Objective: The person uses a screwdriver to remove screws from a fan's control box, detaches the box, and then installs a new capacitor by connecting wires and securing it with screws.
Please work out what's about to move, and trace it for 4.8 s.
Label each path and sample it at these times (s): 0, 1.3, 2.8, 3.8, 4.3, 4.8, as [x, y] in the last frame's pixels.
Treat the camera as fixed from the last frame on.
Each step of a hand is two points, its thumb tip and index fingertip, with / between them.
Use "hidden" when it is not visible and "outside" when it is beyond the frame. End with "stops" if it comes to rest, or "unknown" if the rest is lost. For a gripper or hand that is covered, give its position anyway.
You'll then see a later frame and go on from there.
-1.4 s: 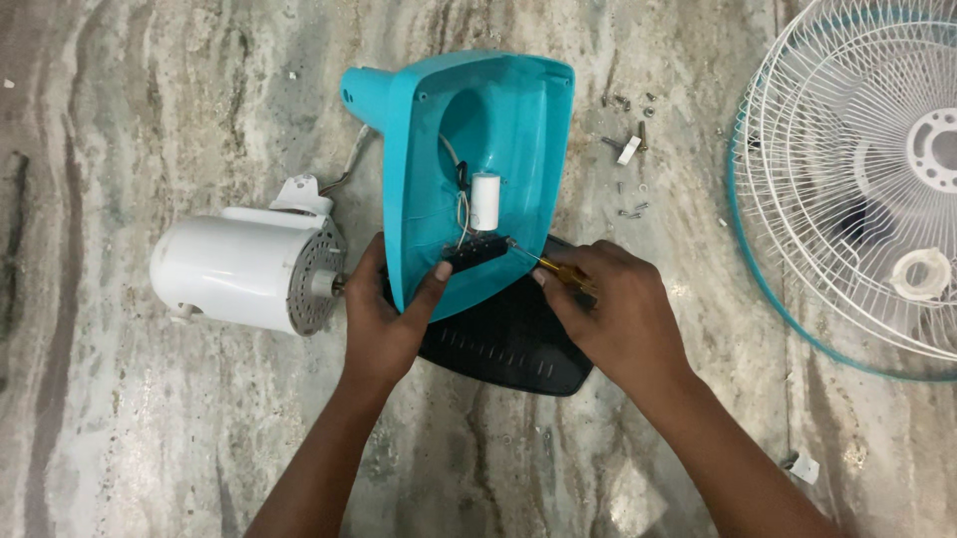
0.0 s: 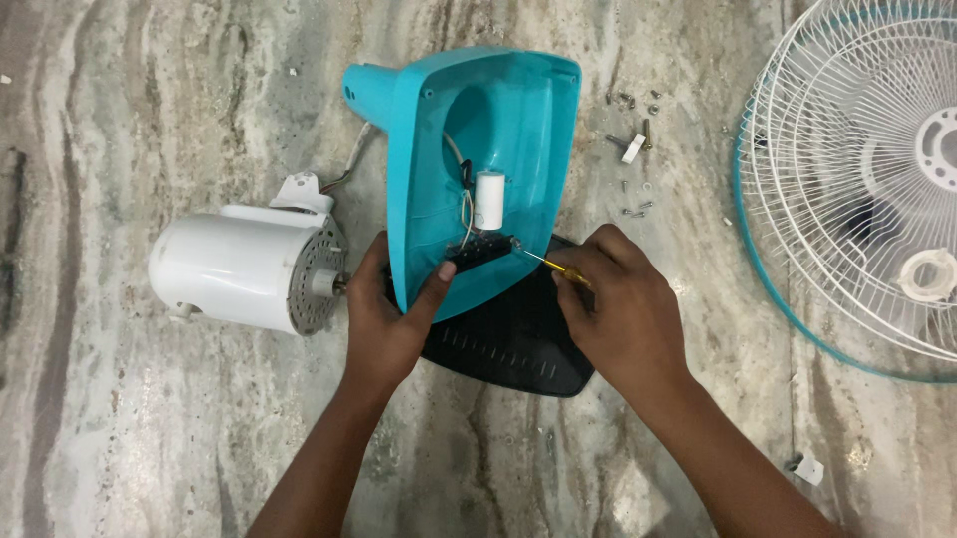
teal plastic fan base: [481, 176] [512, 187] [503, 174] [429, 140] [428, 145] [420, 146]
yellow-handled screwdriver: [562, 271] [603, 250] [607, 234] [503, 258] [498, 258] [598, 96]
white cylindrical capacitor: [489, 200] [521, 216] hidden [444, 171] stops
black push-button switch block: [481, 254] [509, 272] hidden [439, 226] stops
small metal screw: [516, 247] [553, 253] hidden hidden hidden hidden
left hand: [452, 264]/[434, 239] [483, 287]/[461, 258] [433, 285]/[411, 262] [414, 248]/[377, 245] [413, 243]/[379, 240] [413, 237]/[383, 237]
right hand: [560, 282]/[552, 258] [560, 255]/[564, 249] [577, 239]/[573, 235] [522, 265]/[524, 264] [523, 253]/[518, 244] [592, 123]/[595, 111]

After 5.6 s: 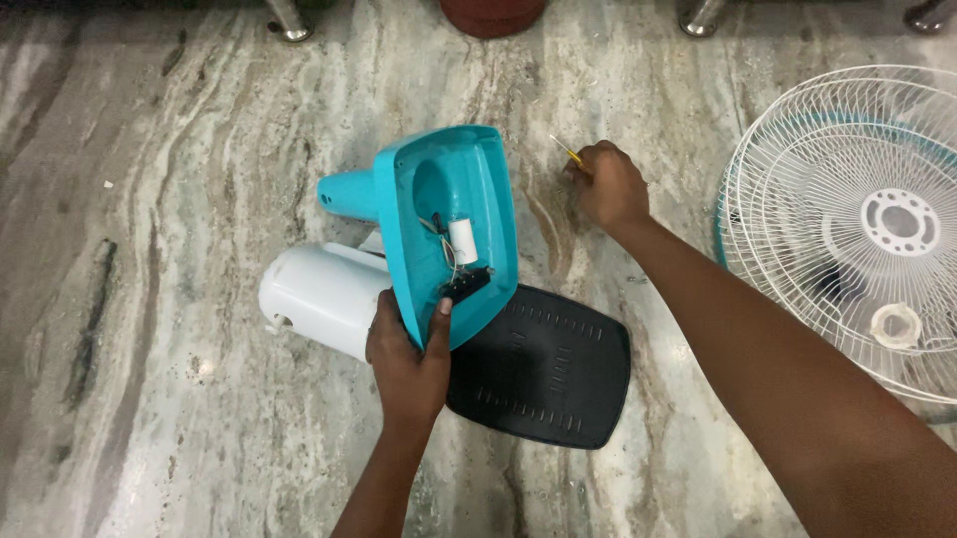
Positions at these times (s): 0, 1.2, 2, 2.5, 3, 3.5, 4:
teal plastic fan base: [446, 232] [465, 237] [524, 270] [528, 282] [492, 273] [478, 281] [514, 346]
yellow-handled screwdriver: [574, 155] [678, 321] [545, 373] [586, 375] [537, 321] [539, 276] [593, 330]
white cylindrical capacitor: [462, 241] [482, 251] [537, 293] [537, 300] [516, 317] [502, 295] [524, 393]
black push-button switch block: [465, 284] [488, 305] [528, 342] [538, 356] [488, 350] [470, 352] [492, 415]
left hand: [445, 299]/[419, 303] [399, 314]/[419, 287] [460, 344]/[472, 326] [452, 336]/[459, 339] [444, 350]/[431, 319] [447, 357]/[431, 322] [456, 362]/[486, 314]
right hand: [577, 176]/[574, 170] [636, 320]/[627, 318] [541, 366]/[537, 326] [564, 378]/[552, 342] [510, 345]/[537, 318] [484, 313]/[515, 270] [561, 359]/[551, 315]

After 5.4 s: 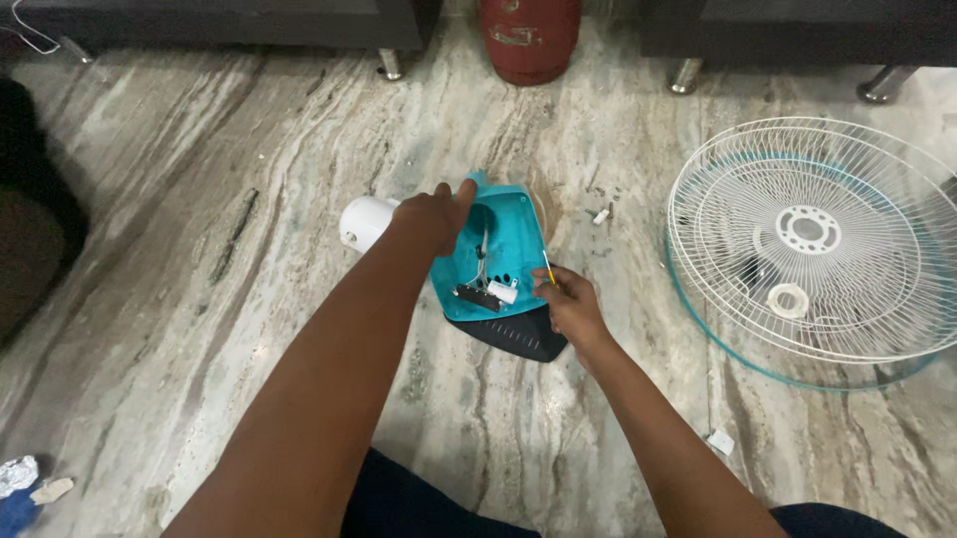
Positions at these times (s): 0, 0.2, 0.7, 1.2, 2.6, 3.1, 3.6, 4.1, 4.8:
teal plastic fan base: [489, 248] [494, 248] [527, 248] [499, 243] [517, 246] stops
yellow-handled screwdriver: [552, 273] [548, 286] [542, 293] [536, 294] [576, 275] stops
white cylindrical capacitor: [502, 293] [506, 293] [521, 295] [518, 296] [533, 266] stops
black push-button switch block: [477, 297] [482, 297] [504, 299] [499, 302] [517, 288] [512, 291] [511, 294] [503, 289] [501, 291]
left hand: [440, 250]/[466, 187] [445, 245]/[470, 188] [510, 235]/[523, 179] [479, 281]/[437, 244] [502, 273]/[495, 266] [510, 281]/[497, 268] stops
right hand: [541, 290]/[536, 277] [531, 296]/[528, 287] [522, 317]/[528, 284] [517, 314]/[528, 286] [548, 280]/[548, 260] stops

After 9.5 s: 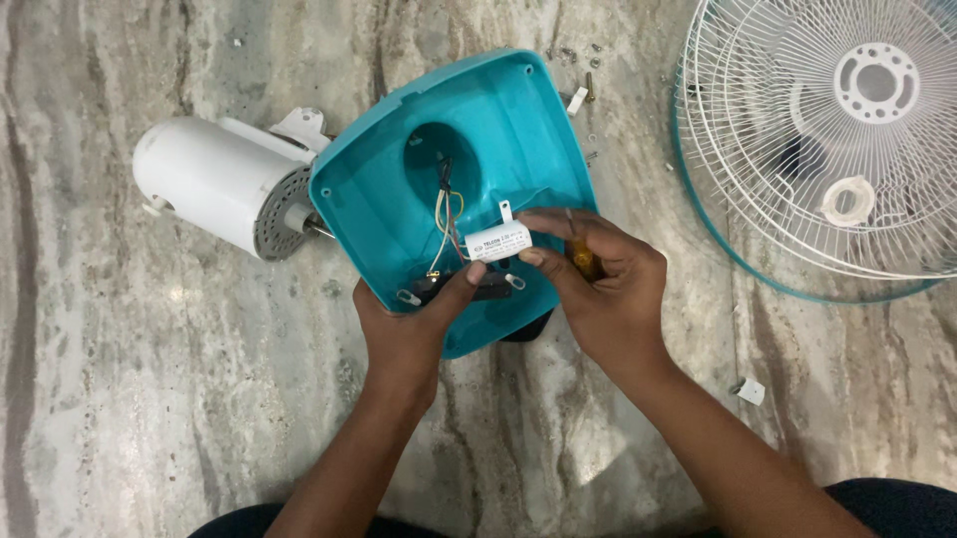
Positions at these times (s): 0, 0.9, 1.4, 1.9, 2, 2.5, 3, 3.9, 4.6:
teal plastic fan base: [453, 194] [458, 173] [436, 164] [444, 174] [449, 178] [432, 171] [421, 182] [454, 177] [417, 214]
yellow-handled screwdriver: [579, 251] [570, 239] [571, 257] [575, 251] [577, 250] [627, 218] [566, 236] [558, 226] [548, 250]
white cylindrical capacitor: [498, 242] [487, 222] [488, 226] [489, 224] [489, 224] [513, 206] [471, 257] [490, 226] [459, 260]
black push-button switch block: [461, 287] [444, 247] [448, 261] [449, 286] [452, 288] [469, 245] [426, 277] hidden hidden
left hand: [477, 270]/[449, 236] [397, 264]/[295, 223] [416, 262]/[415, 254] [464, 278]/[429, 272] [466, 280]/[432, 249] [427, 270]/[391, 217] [408, 262]/[390, 222] [484, 257]/[484, 251] [453, 259]/[464, 277]
right hand: [526, 252]/[525, 220] [507, 249]/[521, 220] [510, 257]/[518, 219] [511, 251]/[518, 215] [512, 250]/[520, 216] [538, 234]/[545, 196] [501, 278]/[499, 243] [510, 234]/[502, 202] [500, 257]/[498, 236]

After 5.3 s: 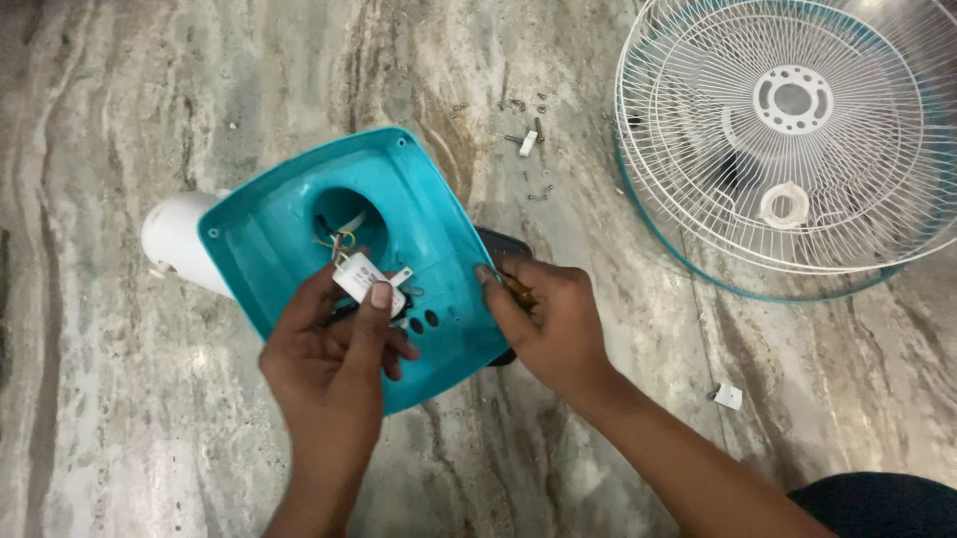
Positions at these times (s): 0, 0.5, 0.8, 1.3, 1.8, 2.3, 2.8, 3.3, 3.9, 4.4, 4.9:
teal plastic fan base: [356, 266] [357, 280] [362, 270] [361, 263] [368, 261] [357, 264] [356, 262] [352, 257] [350, 263] [347, 268] [358, 288]
yellow-handled screwdriver: [513, 285] [507, 299] [510, 296] [511, 299] [518, 295] [514, 296] [513, 294] [513, 294] [511, 304] [510, 295] [575, 250]
white cylindrical capacitor: [366, 282] [374, 287] [359, 287] [388, 288] [375, 282] [375, 276] [373, 279] [359, 265] [358, 268] [351, 269] [347, 275]
left hand: [380, 296]/[364, 269] [390, 300]/[368, 262] [374, 296]/[319, 271] [408, 313]/[369, 258] [383, 315]/[360, 249] [380, 303]/[368, 238] [378, 304]/[366, 244] [386, 300]/[401, 266] [396, 289]/[394, 275] [388, 285]/[389, 277] [379, 292]/[382, 276]
right hand: [487, 282]/[493, 289] [479, 290]/[504, 316] [479, 288]/[505, 322] [481, 290]/[510, 326] [486, 286]/[508, 324] [482, 289]/[512, 328] [482, 289]/[505, 327] [481, 290]/[514, 331] [477, 299]/[512, 337] [468, 298]/[491, 306] [562, 261]/[554, 244]

